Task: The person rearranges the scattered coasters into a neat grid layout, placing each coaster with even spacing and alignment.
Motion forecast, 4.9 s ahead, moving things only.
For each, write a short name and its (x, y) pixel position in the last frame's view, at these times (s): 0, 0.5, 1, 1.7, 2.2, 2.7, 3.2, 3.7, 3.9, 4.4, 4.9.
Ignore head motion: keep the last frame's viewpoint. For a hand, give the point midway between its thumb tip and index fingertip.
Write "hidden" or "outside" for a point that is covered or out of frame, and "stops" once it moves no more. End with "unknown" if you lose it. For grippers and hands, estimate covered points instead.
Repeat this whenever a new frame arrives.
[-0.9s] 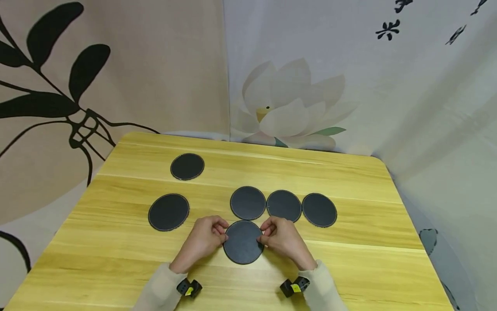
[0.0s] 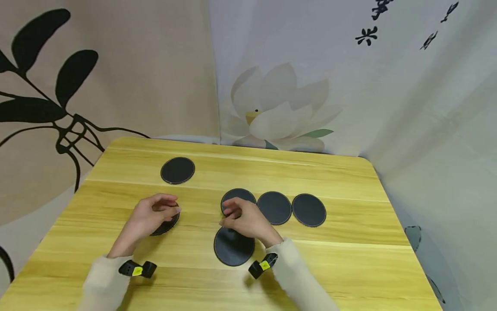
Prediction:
round black coaster: (160, 217) (160, 217) (160, 217) (158, 217) (159, 218) (166, 216) (178, 215) (196, 212) (204, 211) (223, 212) (239, 216)
left hand: (176, 203) (145, 194) (140, 199) (139, 206) (140, 209) (146, 210) (158, 208) (176, 204) (184, 202) (203, 203) (219, 207)
right hand: (217, 213) (198, 209) (179, 210) (172, 209) (171, 212) (180, 212) (192, 210) (209, 207) (217, 207) (236, 208) (251, 211)

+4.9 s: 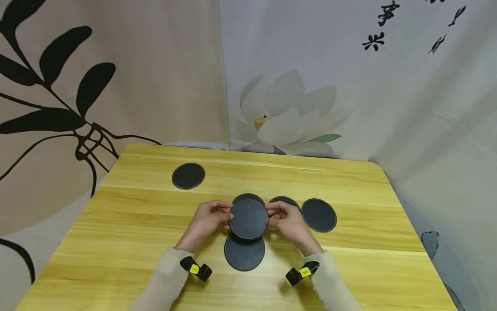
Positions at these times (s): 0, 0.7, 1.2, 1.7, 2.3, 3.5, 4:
round black coaster: (248, 219) (267, 228) (275, 233) (283, 240) (287, 246) (286, 250) (286, 251)
left hand: (229, 211) (247, 219) (255, 224) (264, 231) (267, 236) stops
right hand: (261, 215) (280, 222) (288, 229) (295, 235) (298, 240) (297, 247) (296, 246)

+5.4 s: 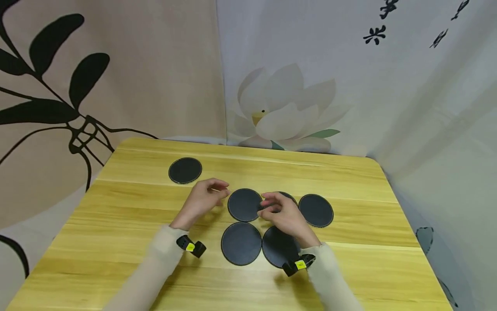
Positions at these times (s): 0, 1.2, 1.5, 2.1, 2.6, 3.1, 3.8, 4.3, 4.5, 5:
round black coaster: (185, 170) (185, 170) (185, 170) (185, 170) (187, 171) (187, 172) (191, 173) (197, 174) (199, 177) (206, 180)
left hand: (225, 189) (166, 161) (164, 162) (166, 163) (169, 165) (170, 166) (172, 168) (176, 170) (179, 173) (186, 177)
right hand: (255, 204) (216, 184) (209, 180) (201, 173) (198, 171) (198, 172) (201, 172) (207, 173) (210, 175) (217, 179)

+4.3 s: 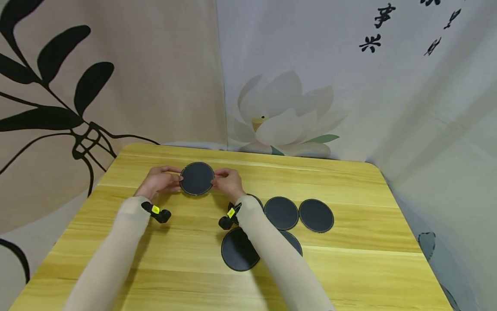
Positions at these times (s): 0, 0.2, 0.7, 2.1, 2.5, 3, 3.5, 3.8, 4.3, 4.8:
round black coaster: (197, 179) (199, 181) (206, 184) (236, 195) (246, 198) (260, 204) (277, 214) (286, 219) (303, 231) (316, 240)
left hand: (177, 175) (180, 177) (187, 181) (214, 190) (224, 194) (239, 199) (256, 207) (265, 212) (281, 224) (292, 233)
right hand: (208, 177) (210, 180) (218, 183) (246, 191) (257, 195) (273, 202) (290, 213) (299, 218) (314, 226) (326, 234)

